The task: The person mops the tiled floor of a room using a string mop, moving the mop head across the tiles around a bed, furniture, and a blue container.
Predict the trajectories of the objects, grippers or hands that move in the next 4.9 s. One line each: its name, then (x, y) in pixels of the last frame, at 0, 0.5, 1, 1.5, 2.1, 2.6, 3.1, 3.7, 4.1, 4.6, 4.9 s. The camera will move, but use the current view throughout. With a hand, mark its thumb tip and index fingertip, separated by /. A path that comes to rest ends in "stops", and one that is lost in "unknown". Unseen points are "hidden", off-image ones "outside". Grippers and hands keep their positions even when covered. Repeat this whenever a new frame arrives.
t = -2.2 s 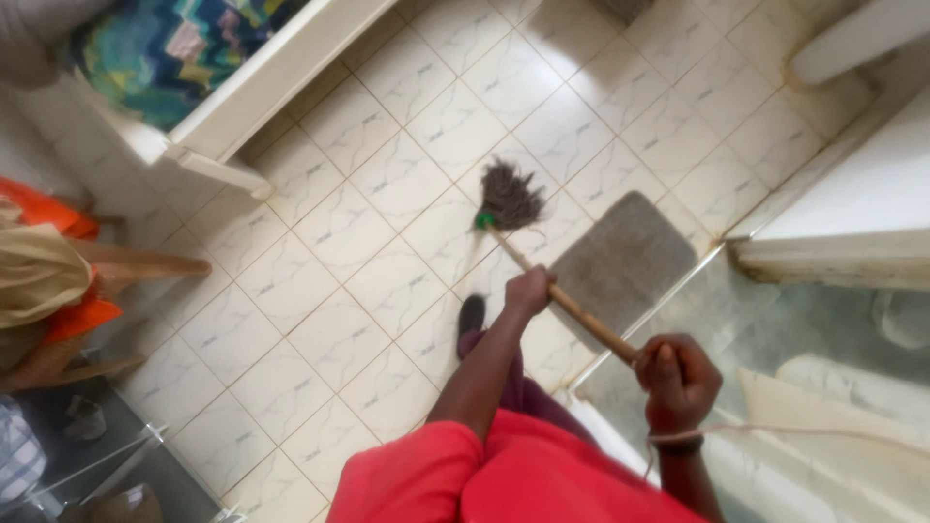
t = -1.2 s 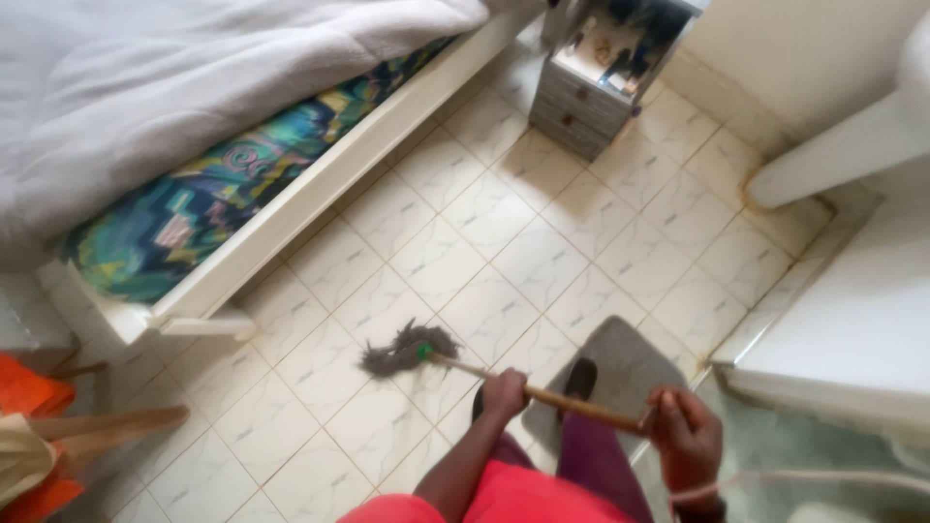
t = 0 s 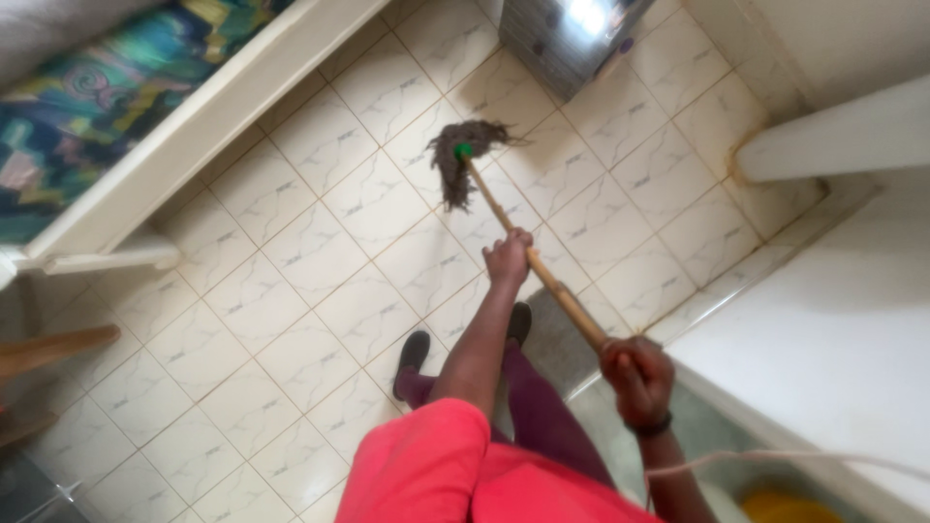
string mop with wooden handle: (503, 218) (460, 286) (545, 302) (437, 359) (319, 430) (357, 463) (427, 486) (255, 491) outside outside outside
left hand: (528, 247)/(533, 250) (501, 302)/(499, 301) (586, 335)/(579, 328) (508, 370)/(506, 358) (405, 411)/(406, 403) (425, 448)/(424, 442) (490, 473)/(490, 471) (324, 463)/(330, 459) (210, 468)/(219, 470) outside (276, 513)/(270, 513)
right hand: (621, 352)/(608, 360) (631, 375)/(618, 392) (625, 444)/(613, 447) (589, 392)/(580, 397) (458, 471)/(449, 470) outside outside outside outside outside outside

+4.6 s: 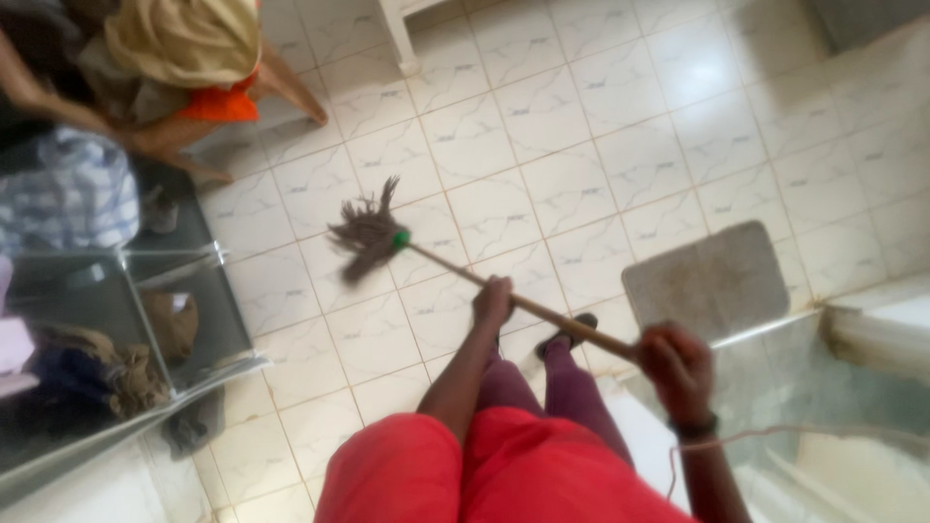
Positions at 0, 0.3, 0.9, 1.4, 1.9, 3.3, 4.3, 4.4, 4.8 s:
string mop with wooden handle: (471, 278) (524, 253) (429, 253) (365, 352) (415, 341) (476, 377) (522, 409) (507, 399) (424, 335)
left hand: (510, 298)/(508, 293) (569, 275)/(565, 273) (486, 254)/(482, 256) (425, 333)/(423, 335) (491, 330)/(482, 331) (516, 398)/(515, 392) (566, 431)/(566, 430) (551, 415)/(550, 412) (474, 357)/(474, 352)
right hand: (658, 339)/(646, 346) (671, 368)/(658, 377) (574, 322)/(569, 333) (504, 338)/(503, 346) (582, 370)/(575, 383) outside outside outside outside

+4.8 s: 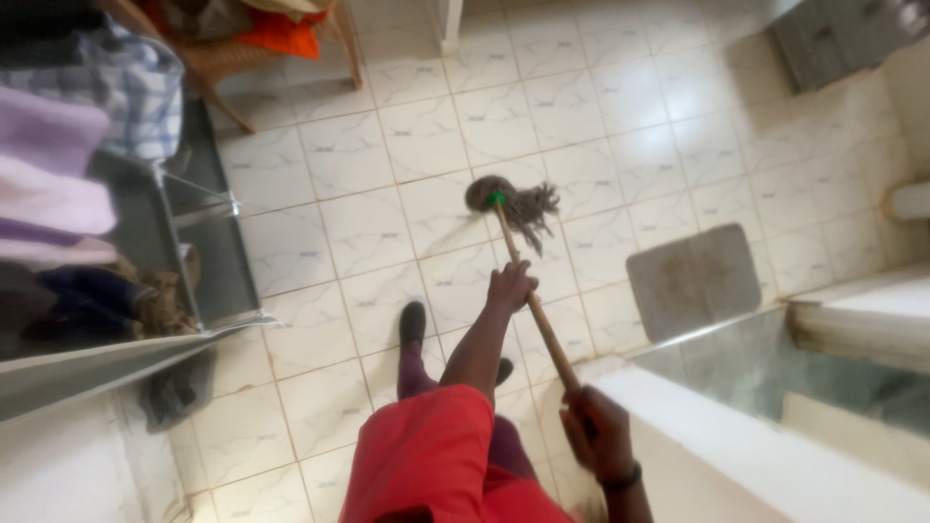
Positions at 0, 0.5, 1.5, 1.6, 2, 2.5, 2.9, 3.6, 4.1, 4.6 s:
string mop with wooden handle: (513, 251) (373, 276) (358, 234) (338, 245) (275, 315) (281, 420) (311, 424) (436, 352) (389, 420) (213, 491)
left hand: (533, 294)/(532, 290) (430, 295)/(420, 296) (417, 249)/(413, 253) (399, 255)/(395, 259) (354, 299)/(351, 302) (352, 369)/(349, 371) (380, 376)/(380, 377) (495, 335)/(489, 338) (469, 391)/(464, 393) (304, 440)/(305, 440)
right hand: (566, 406)/(568, 404) (528, 354)/(523, 372) (450, 325)/(457, 341) (436, 325)/(444, 342) (383, 331)/(402, 349) (372, 338)/(385, 356) (422, 356)/(433, 372) (558, 440)/(563, 459) (567, 483)/(586, 502) outside

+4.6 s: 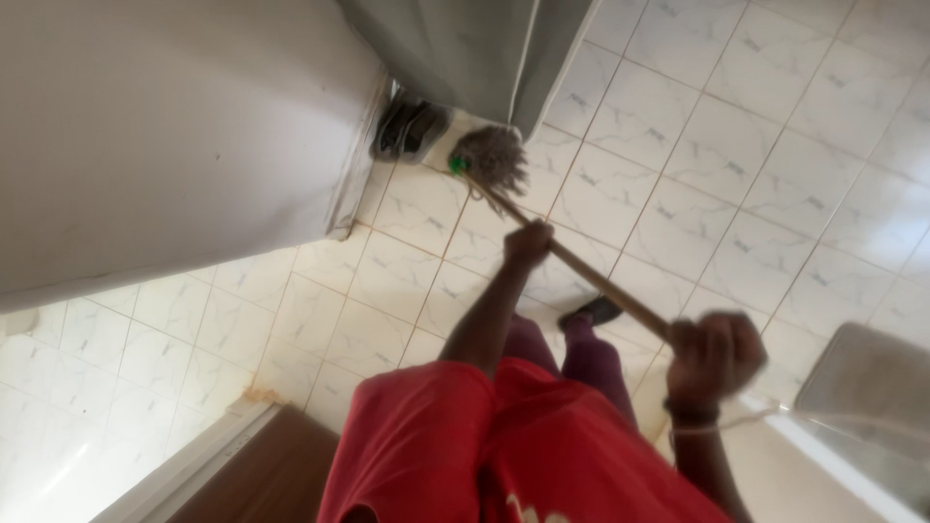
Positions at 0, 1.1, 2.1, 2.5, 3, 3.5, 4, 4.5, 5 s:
string mop with wooden handle: (516, 215) (549, 231) (475, 206) (477, 227) (466, 203) (490, 280) (462, 324) (474, 222) (527, 217)
left hand: (549, 238)/(547, 239) (594, 258)/(586, 259) (522, 231)/(513, 225) (531, 245)/(524, 244) (524, 217)/(513, 217) (497, 260)/(499, 258) (474, 314)/(469, 310) (519, 236)/(520, 236) (556, 258)/(551, 248)
right hand: (707, 316)/(691, 343) (726, 392)/(727, 407) (537, 355)/(537, 362) (572, 360)/(569, 372) (558, 319)/(555, 328) (609, 287)/(599, 305) (598, 302)/(589, 317) (585, 359)/(584, 368) (605, 410)/(601, 411)

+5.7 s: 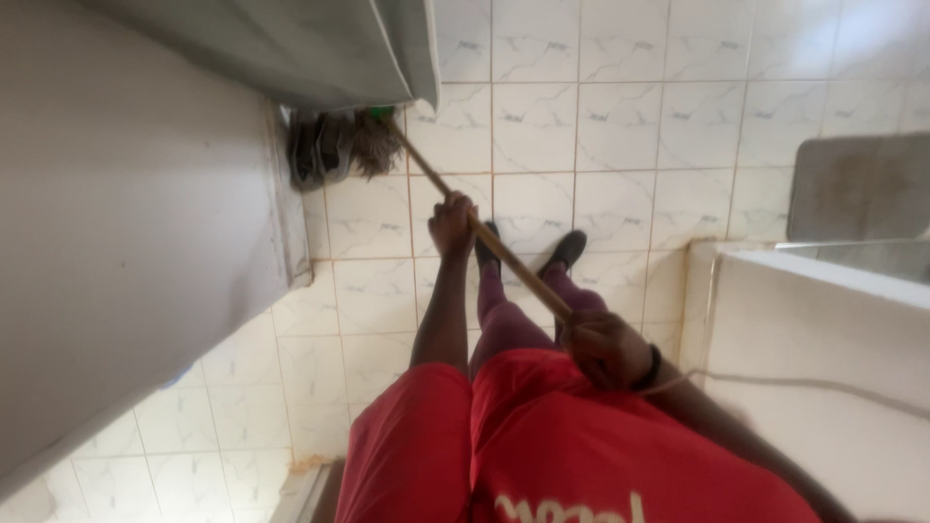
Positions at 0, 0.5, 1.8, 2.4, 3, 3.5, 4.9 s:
string mop with wooden handle: (439, 183) (496, 210) (496, 282) (654, 263) (774, 344) (680, 339) (418, 393)
left hand: (475, 210)/(469, 209) (526, 234)/(520, 235) (533, 294)/(526, 300) (645, 290)/(639, 281) (754, 375)/(746, 360) (701, 358)/(693, 353) (493, 358)/(481, 358)
right hand: (570, 342)/(577, 355) (655, 354)/(650, 358) (703, 331)/(680, 341) (812, 435)/(784, 440) outside outside (663, 403)/(661, 418)

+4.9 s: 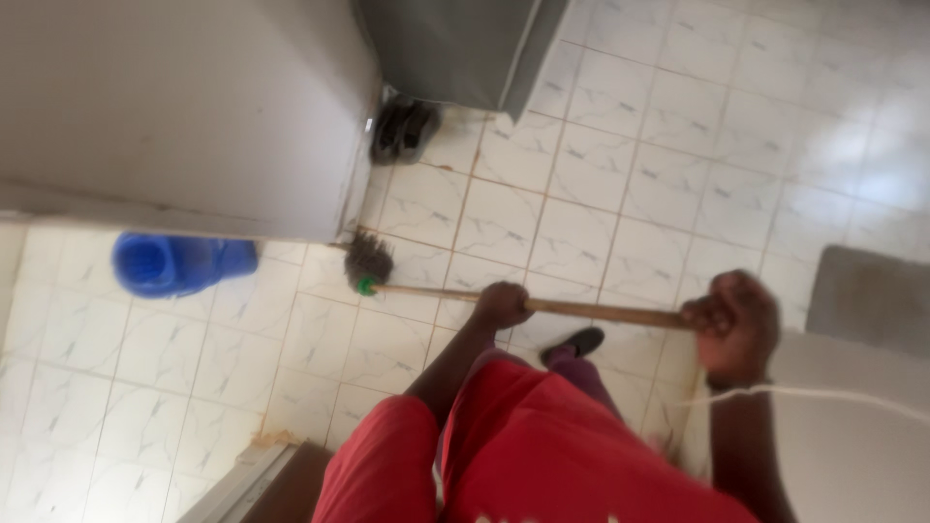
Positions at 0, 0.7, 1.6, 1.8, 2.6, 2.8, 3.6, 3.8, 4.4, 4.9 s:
string mop with wooden handle: (468, 296) (487, 239) (426, 332) (445, 343) (628, 284) (656, 297) (513, 264) (464, 261) (442, 312) (454, 332)
left hand: (531, 308)/(519, 307) (524, 264)/(520, 264) (491, 335)/(479, 331) (507, 349)/(499, 342) (640, 342)/(637, 336) (660, 355)/(655, 347) (555, 294)/(549, 293) (507, 277)/(505, 279) (497, 318)/(488, 314) (512, 338)/(504, 337)
right hand: (732, 280)/(727, 300) (649, 293)/(640, 307) (735, 296)/(728, 299) (790, 322)/(772, 327) (794, 433)/(777, 438) (804, 426)/(779, 435) (744, 348)/(725, 368) (656, 302)/(648, 316) (686, 264)/(683, 279) (722, 303)/(724, 314)

